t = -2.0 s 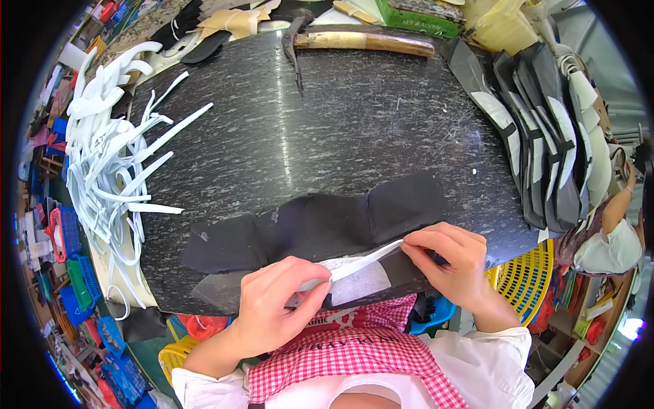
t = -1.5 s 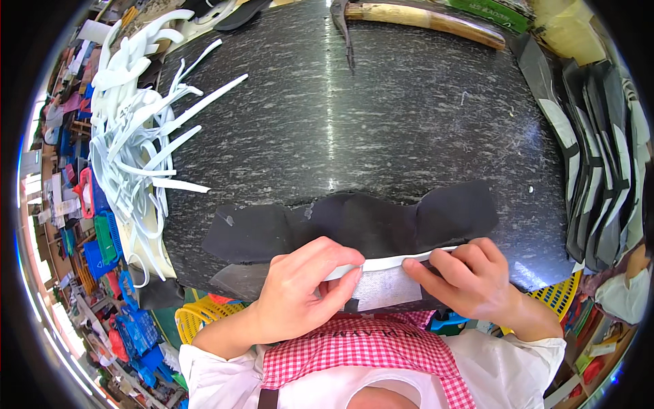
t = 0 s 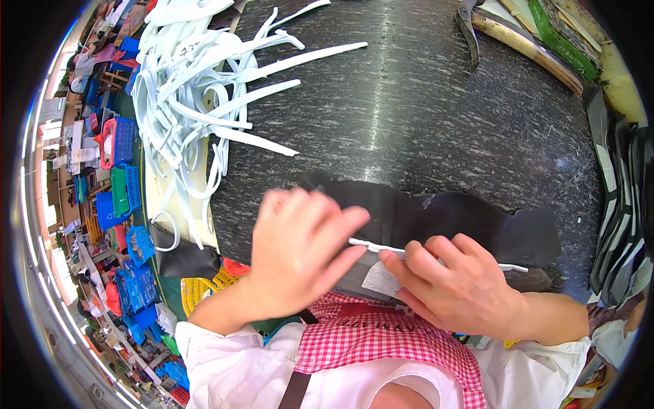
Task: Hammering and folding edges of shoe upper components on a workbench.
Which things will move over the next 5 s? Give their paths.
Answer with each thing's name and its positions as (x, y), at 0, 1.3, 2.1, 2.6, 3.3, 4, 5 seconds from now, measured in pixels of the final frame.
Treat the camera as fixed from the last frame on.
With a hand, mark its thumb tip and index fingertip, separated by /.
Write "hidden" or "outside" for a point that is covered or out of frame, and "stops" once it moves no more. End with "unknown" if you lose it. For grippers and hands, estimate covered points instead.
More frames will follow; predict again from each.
black shoe upper with lining: (409, 240) (419, 266) (424, 280) (421, 281) (461, 286) (470, 294) (460, 290)
white foam strip: (414, 255) (422, 264) (372, 265) hidden hidden hidden hidden
left hand: (351, 238)/(355, 219) (471, 292)/(504, 264) (466, 301)/(485, 274) (420, 291)/(426, 276) (413, 287)/(429, 266) (383, 291)/(401, 277) (316, 233)/(316, 225)
right hand: (407, 287)/(393, 254) (468, 309)/(474, 292) (520, 290)/(524, 270) (467, 319)/(463, 285) (479, 302)/(477, 275) (454, 316)/(459, 305) (435, 305)/(403, 283)

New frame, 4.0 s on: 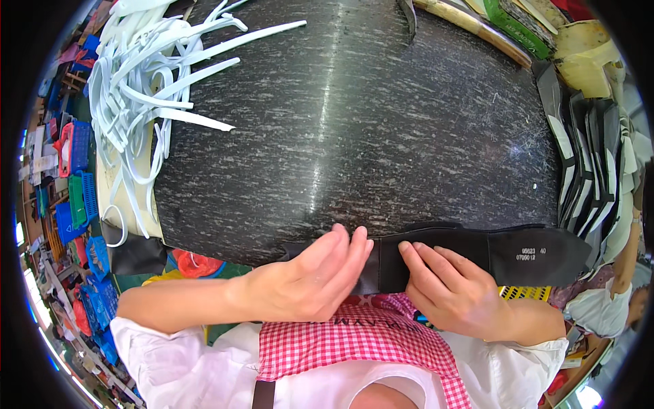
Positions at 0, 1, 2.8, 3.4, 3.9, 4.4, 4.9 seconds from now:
black shoe upper with lining: (424, 261) (416, 256) outside stops
black shoe upper with lining: hidden hidden (462, 194) (427, 230) stops
white foam strip: hidden hidden hidden (387, 172) (443, 132) (428, 94) (462, 213)
tangled bunch of pale foam strips: (138, 82) (138, 82) (138, 82) (182, 90) (148, 75) (142, 80) (142, 80)
left hand: (333, 268)/(350, 252) (257, 208)/(256, 198) (274, 40)/(276, 30) (297, 130)/(338, 92) (114, 67)/(103, 46) (254, 81)/(312, 36) (432, 253)/(479, 145)
right hand: (412, 291)/(417, 279) (390, 281)/(352, 259) (452, 268)/(482, 227) (458, 230)/(466, 226) (495, 181)/(505, 161) (478, 69)/(475, 47) (505, 248)/(500, 215)

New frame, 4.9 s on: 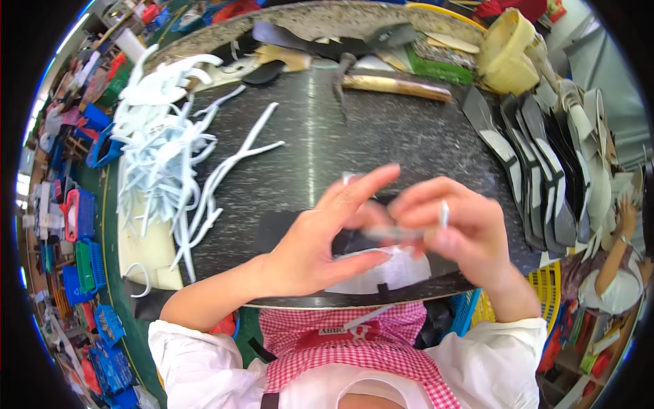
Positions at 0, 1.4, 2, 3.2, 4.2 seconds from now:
black shoe upper with lining: (363, 254) (376, 254) (369, 254) (366, 253) (355, 276)
white foam strip: (393, 231) (386, 261) (375, 259) (372, 254) (367, 268)
left hand: (377, 264)/(391, 181) (363, 271)/(366, 257) (345, 271)/(351, 259) (356, 310)/(361, 275) (408, 281)/(426, 242)
right hand: (419, 241)/(403, 219) (438, 267)/(425, 251) (380, 302)/(370, 265) (397, 308)/(388, 278) (433, 296)/(431, 279)

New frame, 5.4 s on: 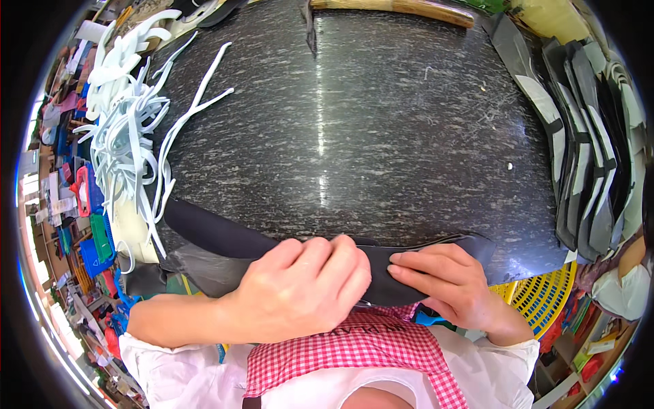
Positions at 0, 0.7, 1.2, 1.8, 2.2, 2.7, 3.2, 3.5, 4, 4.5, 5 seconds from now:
black shoe upper with lining: (332, 266) (373, 268) (387, 272) (387, 269) (386, 271) (387, 268) (395, 252) (376, 257) outside outside outside
black shoe upper with lining: hidden hidden hidden hidden hidden hidden hidden (609, 145) (588, 124) (354, 218) (372, 216)
white foam strip: hidden hidden hidden hidden hidden hidden hidden hidden hidden (176, 101) (234, 84)
left hand: (329, 276)/(349, 250) (301, 282)/(326, 248) (313, 273)/(337, 257) (285, 273)/(306, 241) (275, 262)/(299, 247) (329, 310)/(361, 253) (335, 288)/(368, 249) (347, 295)/(369, 278) outside (159, 65)/(175, 53) (155, 47)/(175, 35)
right hand: (415, 303)/(392, 268) (395, 309)/(392, 263) (401, 298)/(389, 278) (359, 298)/(353, 275) (355, 298)/(334, 272) (362, 300)/(332, 270) (405, 299)/(404, 290) (393, 309)/(401, 274) (581, 173)/(610, 161) (381, 279)/(371, 228) (285, 78)/(281, 52)

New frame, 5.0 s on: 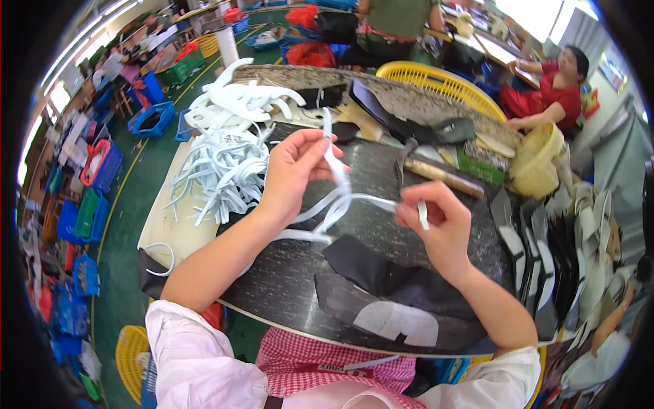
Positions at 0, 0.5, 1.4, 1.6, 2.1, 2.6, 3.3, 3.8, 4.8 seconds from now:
white foam strip: (368, 200) (403, 208) (388, 330) (408, 339) (409, 329) (410, 323) (399, 321) (389, 316) (397, 321)
left hand: (325, 140)/(332, 138) (372, 239)/(397, 192) (386, 330)/(399, 318) (392, 337)/(397, 333) (390, 333)/(400, 325) (397, 323)/(404, 314) (380, 318)/(389, 309) (354, 306)/(360, 300) (354, 348)/(379, 329)
right hand: (399, 212)/(401, 198) (437, 201)/(427, 190) (427, 345)/(425, 338) (452, 343)/(456, 336) (449, 326)/(456, 321) (448, 334)/(445, 321) (414, 344)/(412, 328) (388, 351)/(392, 324) (397, 371)/(395, 348)

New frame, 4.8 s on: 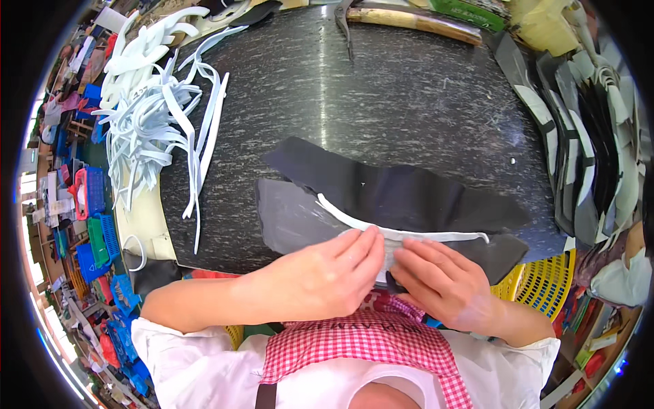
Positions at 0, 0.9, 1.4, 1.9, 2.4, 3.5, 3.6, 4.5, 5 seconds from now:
black shoe upper with lining: (388, 220) (392, 235) (376, 256) (376, 246) (382, 250) (406, 251) (403, 251) (409, 258) (400, 255)
white foam strip: (396, 234) (380, 235) (312, 247) (323, 248) hidden hidden hidden hidden hidden
left hand: (346, 280)/(374, 250) (431, 246)/(455, 212) (421, 279)/(449, 256) (427, 285)/(447, 255) (375, 263)/(386, 251) (354, 258)/(363, 245) (362, 261)/(372, 245) (332, 258)/(343, 240) (313, 256)/(332, 243)
right hand: (410, 298)/(401, 270) (463, 274)/(460, 256) (464, 280)/(463, 266) (472, 292)/(481, 255) (431, 300)/(417, 263) (427, 294)/(416, 253) (423, 292)/(412, 257) (394, 286)/(397, 278) (384, 284)/(360, 259)

